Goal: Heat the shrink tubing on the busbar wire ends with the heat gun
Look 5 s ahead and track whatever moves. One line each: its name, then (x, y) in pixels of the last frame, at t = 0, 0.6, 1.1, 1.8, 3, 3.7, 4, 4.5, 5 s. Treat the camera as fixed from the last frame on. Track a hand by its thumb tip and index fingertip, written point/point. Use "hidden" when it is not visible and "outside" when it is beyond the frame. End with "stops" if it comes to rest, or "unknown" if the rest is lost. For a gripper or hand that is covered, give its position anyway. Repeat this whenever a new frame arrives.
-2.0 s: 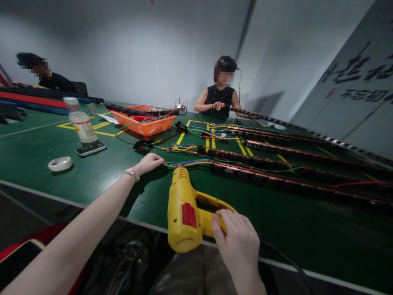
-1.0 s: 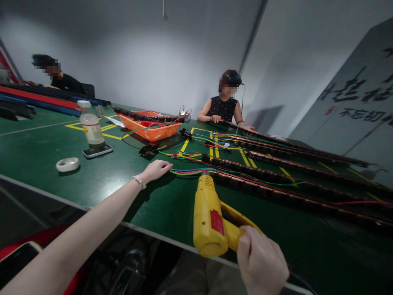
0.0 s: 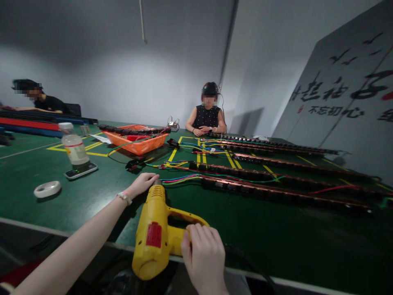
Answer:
yellow heat gun: (155, 231) (202, 222) (208, 222) (183, 228) (188, 228) (207, 220) (188, 226) (154, 234) (167, 232)
right hand: (189, 233)/(186, 237) (234, 232)/(227, 231) (238, 230)/(234, 232) (214, 234)/(210, 238) (220, 233)/(215, 234) (233, 230)/(232, 234) (217, 233)/(215, 239) (188, 235)/(186, 242) (201, 232)/(197, 238)

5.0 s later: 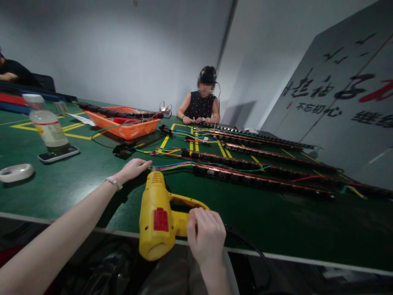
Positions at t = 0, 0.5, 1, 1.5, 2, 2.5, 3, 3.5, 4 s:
yellow heat gun: (160, 216) (194, 204) (195, 203) (182, 206) (145, 215) (157, 218) (194, 205) (200, 204) (179, 210)
right hand: (194, 215)/(190, 220) (221, 211)/(217, 215) (212, 222)/(211, 201) (167, 240)/(188, 192) (119, 261)/(153, 198) (139, 269)/(164, 202) (183, 240)/(202, 196) (191, 233)/(209, 196) (164, 246)/(190, 203)

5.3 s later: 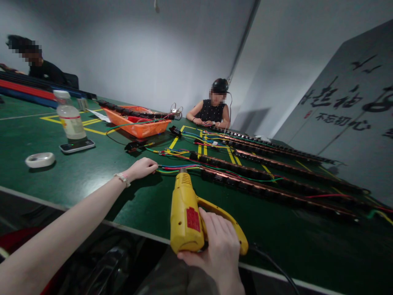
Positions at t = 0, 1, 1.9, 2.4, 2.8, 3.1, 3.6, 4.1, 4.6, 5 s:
yellow heat gun: (190, 214) (191, 213) (158, 220) (182, 215) (202, 210) (204, 210) (178, 215) (148, 215) (176, 213) (200, 210)
left hand: (157, 166)/(152, 174) (158, 167)/(153, 174) (158, 166)/(153, 173) (157, 166)/(153, 173) (158, 165)/(153, 172) (159, 165)/(154, 172) (161, 159)/(156, 171) (161, 160)/(153, 171) (161, 165)/(155, 171) (162, 166)/(160, 169)
right hand: (177, 254)/(200, 211) (193, 245)/(201, 211) (151, 263)/(165, 213) (186, 249)/(191, 210) (204, 237)/(214, 205) (205, 239)/(213, 206) (169, 251)/(186, 208) (129, 260)/(156, 206) (164, 251)/(187, 205) (187, 243)/(210, 205)

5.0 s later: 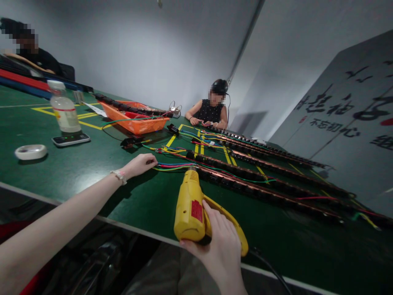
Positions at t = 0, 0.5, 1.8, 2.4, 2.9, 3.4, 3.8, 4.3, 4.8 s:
yellow heat gun: (194, 207) (195, 206) (158, 201) (179, 200) (187, 200) (172, 202) (152, 209) (156, 208) (169, 207)
left hand: (158, 164)/(156, 166) (157, 165)/(159, 162) (165, 155)/(166, 161) (165, 164)/(165, 164) (169, 161)/(161, 166) (166, 156)/(160, 165) (165, 156)/(158, 166) (165, 157)/(157, 166) (164, 160)/(161, 166)
right hand: (179, 240)/(204, 202) (181, 241)/(201, 190) (129, 243)/(167, 186) (158, 231)/(189, 186) (167, 228)/(197, 188) (149, 233)/(183, 188) (122, 256)/(164, 192) (124, 260)/(166, 192) (141, 254)/(177, 193)

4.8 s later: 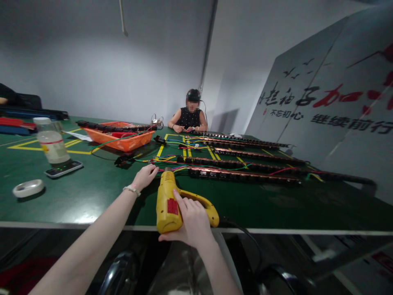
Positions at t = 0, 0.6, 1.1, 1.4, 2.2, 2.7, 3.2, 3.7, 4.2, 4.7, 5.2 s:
yellow heat gun: (171, 202) (171, 201) (182, 197) (185, 197) (179, 198) (159, 203) (159, 203) (156, 206) (165, 203) (184, 196) (184, 196)
right hand: (157, 243)/(175, 190) (158, 237)/(175, 190) (173, 224)/(187, 186) (176, 222)/(190, 186) (165, 228)/(185, 186) (143, 241)/(169, 189) (150, 237)/(166, 190) (147, 244)/(163, 192) (157, 242)/(170, 191) (179, 222)/(188, 186) (178, 224)/(192, 201)

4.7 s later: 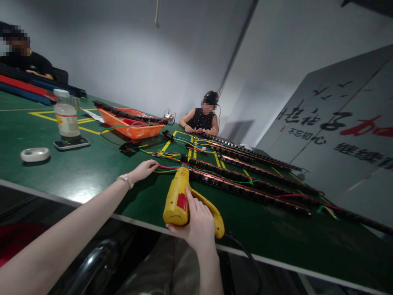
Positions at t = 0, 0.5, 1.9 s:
yellow heat gun: (181, 198) (181, 198) (157, 202)
right hand: (170, 224)/(187, 189) (169, 225)/(189, 206) (137, 238)/(166, 210)

